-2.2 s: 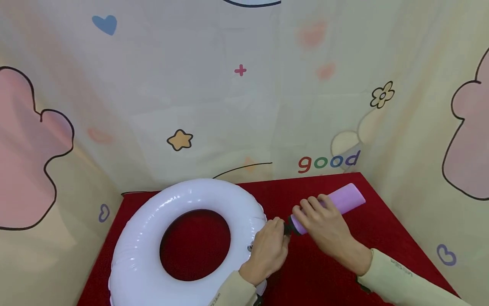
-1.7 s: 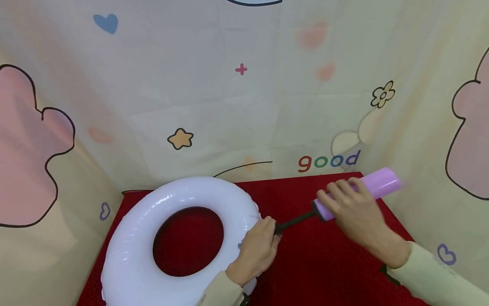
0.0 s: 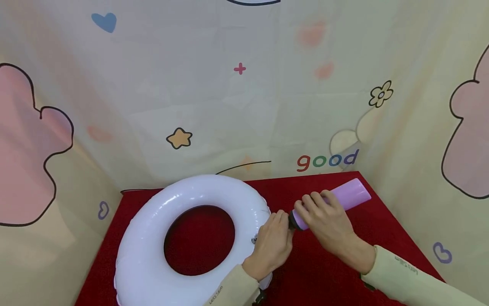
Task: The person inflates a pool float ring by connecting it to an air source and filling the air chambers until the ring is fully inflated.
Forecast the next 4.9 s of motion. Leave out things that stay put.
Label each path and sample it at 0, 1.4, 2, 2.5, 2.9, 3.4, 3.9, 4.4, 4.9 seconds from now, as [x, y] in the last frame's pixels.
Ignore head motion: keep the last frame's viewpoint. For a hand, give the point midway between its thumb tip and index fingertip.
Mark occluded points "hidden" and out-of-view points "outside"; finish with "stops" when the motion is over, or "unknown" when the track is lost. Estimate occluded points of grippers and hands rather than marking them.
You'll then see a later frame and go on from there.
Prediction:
white swim ring with cartoon print side: [195, 243] [187, 247] [183, 247] [194, 247] [183, 244] [191, 245] stops
purple hand air pump: [325, 207] [332, 205] [356, 185] [318, 211] [355, 183] [319, 207] [317, 210] [318, 211] [319, 213]
left hand: [289, 222] [282, 231] [279, 228] [289, 226] [277, 228] [286, 226] [287, 225] [270, 231] [255, 241]
right hand: [306, 205] [315, 204] [328, 189] [303, 209] [333, 184] [302, 210] [301, 211] [302, 212] [301, 217]

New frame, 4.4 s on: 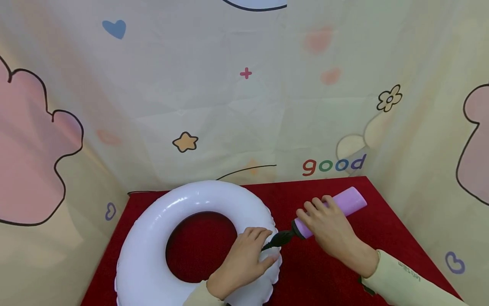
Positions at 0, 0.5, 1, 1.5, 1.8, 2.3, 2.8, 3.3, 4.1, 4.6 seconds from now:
purple hand air pump: [324, 216] [325, 219] [326, 223] [328, 230] [330, 231] [333, 226] [381, 209] [379, 227] [367, 235] [368, 235]
left hand: [274, 236] [259, 246] [261, 247] [261, 247] [261, 247] [263, 249] [259, 248] stops
right hand: [308, 217] [306, 222] [304, 228] [289, 236] [287, 241] [290, 242] [324, 217] [327, 207] [334, 209] [328, 201]

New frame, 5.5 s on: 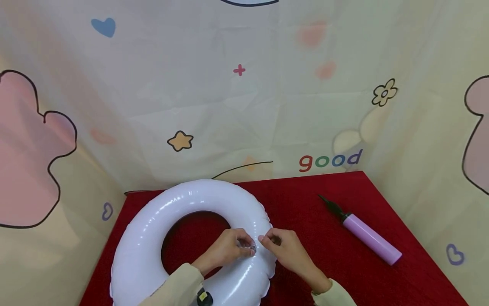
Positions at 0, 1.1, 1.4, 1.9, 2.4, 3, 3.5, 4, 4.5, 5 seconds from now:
left hand: [255, 243] [255, 242] [255, 243] [257, 243] [256, 243] [256, 243] [256, 244] [256, 242] [218, 222] [128, 219]
right hand: [263, 235] [259, 241] [259, 243] [261, 245] [260, 245] [260, 243] [259, 245] [260, 242] [266, 230] [267, 221]

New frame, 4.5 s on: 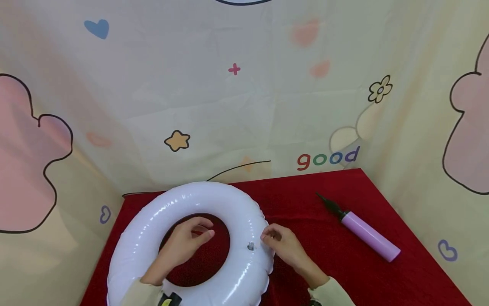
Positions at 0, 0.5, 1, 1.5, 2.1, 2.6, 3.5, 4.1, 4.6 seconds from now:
white swim ring with cartoon print side: [191, 250] [191, 251] [192, 250] [223, 239] [258, 241] [258, 242] [249, 192] [253, 181] hidden
left hand: [216, 222] [126, 221] [132, 239] [159, 224] [192, 227] [192, 233] [179, 215] [168, 200] unknown
right hand: [263, 230] [265, 220] [261, 221] [291, 210] [319, 213] [319, 217] [332, 186] [339, 187] unknown

